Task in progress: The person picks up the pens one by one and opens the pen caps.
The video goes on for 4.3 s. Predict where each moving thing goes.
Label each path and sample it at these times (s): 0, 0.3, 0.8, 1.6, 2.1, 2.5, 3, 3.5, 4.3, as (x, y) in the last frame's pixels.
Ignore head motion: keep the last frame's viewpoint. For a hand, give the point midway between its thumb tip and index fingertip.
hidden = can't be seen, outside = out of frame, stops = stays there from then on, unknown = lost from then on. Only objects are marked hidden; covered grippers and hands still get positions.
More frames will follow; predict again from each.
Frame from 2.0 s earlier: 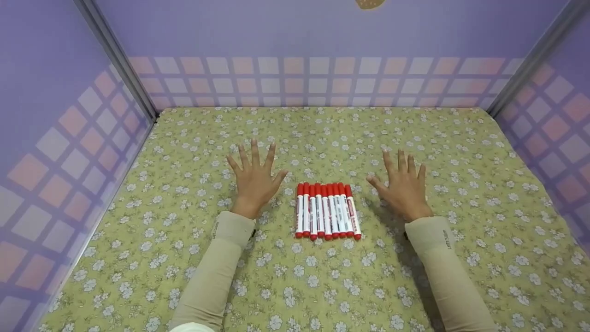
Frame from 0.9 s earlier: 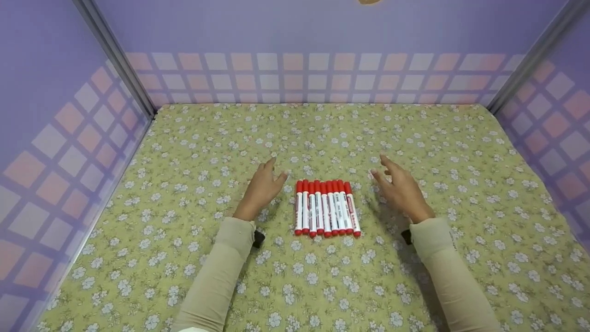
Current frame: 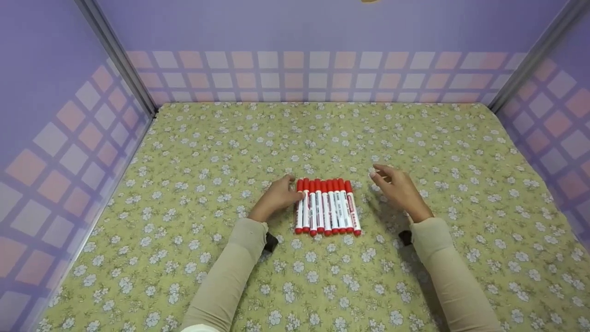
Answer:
red and white marker pen: (300, 208) (299, 208) (293, 209) (292, 207) (289, 202) (285, 198) (300, 178) (311, 176) (322, 183)
red marker cap: (301, 185) (300, 185) (298, 185) (297, 183) (298, 180) (305, 177) (319, 172) (332, 174) (342, 181)
left hand: (297, 182) (298, 186) (298, 186) (295, 187) (294, 182) (299, 178) (311, 171) (322, 172) (331, 181)
right hand: (368, 165) (367, 167) (365, 171) (365, 172) (363, 170) (361, 170) (353, 170) (344, 169) (331, 182)

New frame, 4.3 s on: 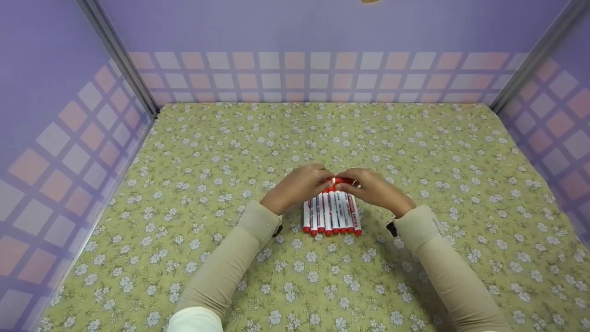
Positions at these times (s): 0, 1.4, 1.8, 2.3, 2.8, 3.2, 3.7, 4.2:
red and white marker pen: (323, 183) (325, 184) (325, 185) (325, 186) (325, 183) (324, 184) (320, 182) (309, 179)
left hand: (332, 181) (333, 182) (333, 183) (330, 184) (333, 181) (330, 182) (324, 178) (314, 176)

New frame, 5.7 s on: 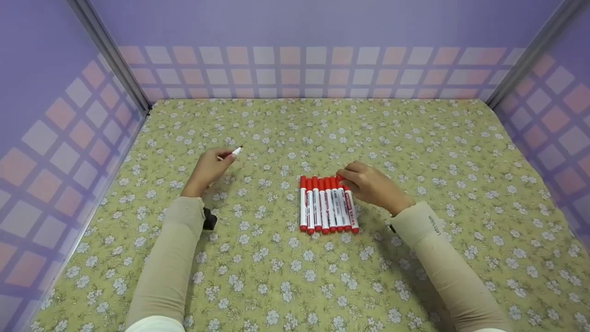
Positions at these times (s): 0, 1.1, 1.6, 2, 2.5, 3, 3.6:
red and white marker pen: (229, 157) (176, 186) (165, 177) (162, 180) (163, 181) (164, 181) (152, 200)
red marker cap: (340, 176) (343, 178) (345, 178) (345, 179) (346, 178) (347, 178) (357, 175)
left hand: (234, 151) (183, 167) (165, 173) (161, 176) (165, 180) (163, 176) (190, 159)
right hand: (336, 176) (339, 180) (341, 180) (341, 182) (341, 182) (342, 181) (352, 175)

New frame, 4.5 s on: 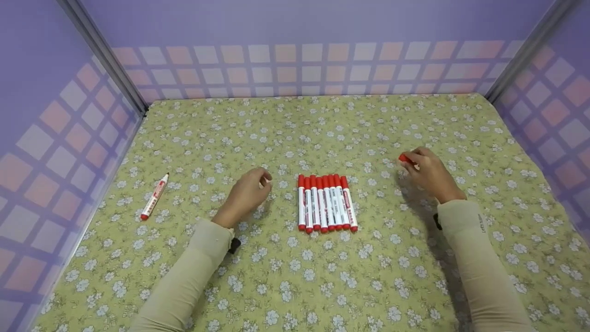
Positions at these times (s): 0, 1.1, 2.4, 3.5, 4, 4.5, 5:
red marker cap: (405, 159) (438, 167) (436, 172) (436, 171) (435, 172) (435, 173) (437, 176)
red and white marker pen: (301, 205) (301, 205) (300, 205) (296, 204) (296, 204) (293, 200) (294, 188)
left hand: (269, 178) (295, 198) (300, 199) (297, 199) (292, 199) (292, 196) (295, 186)
right hand: (397, 158) (429, 165) (430, 171) (433, 167) (433, 166) (435, 164) (432, 160)

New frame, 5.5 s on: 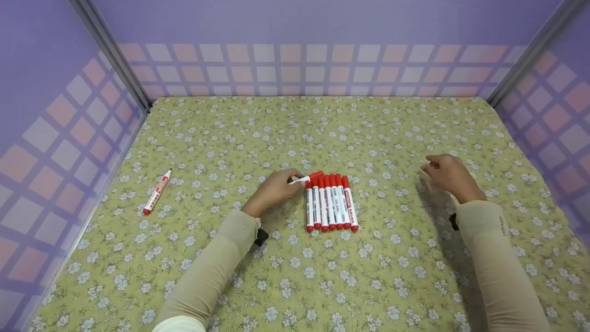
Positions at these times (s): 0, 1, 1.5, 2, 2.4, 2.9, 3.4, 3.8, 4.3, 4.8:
red and white marker pen: (297, 182) (307, 180) (314, 182) (319, 184) (322, 185) (324, 185) (322, 187) (323, 188) (323, 187) (315, 183)
red marker cap: (316, 175) (326, 178) (334, 181) stops
left hand: (302, 177) (314, 176) (322, 179) (327, 178) (328, 179) (328, 181) (325, 185) (326, 187) (326, 186) (318, 181)
right hand: (418, 158) (360, 169) (339, 175) (330, 181) stops

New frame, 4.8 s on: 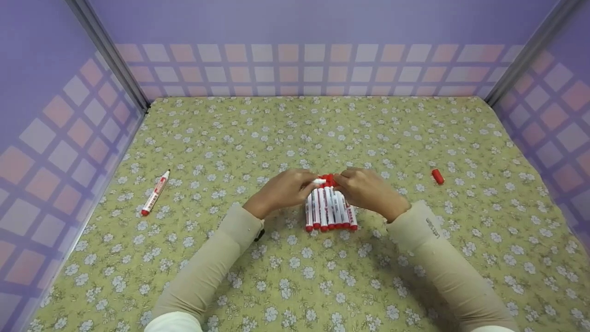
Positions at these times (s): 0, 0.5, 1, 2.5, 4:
red and white marker pen: (314, 183) (292, 177) (270, 173) (188, 158) (156, 180)
left hand: (317, 181) (297, 176) (275, 170) (191, 153) (155, 176)

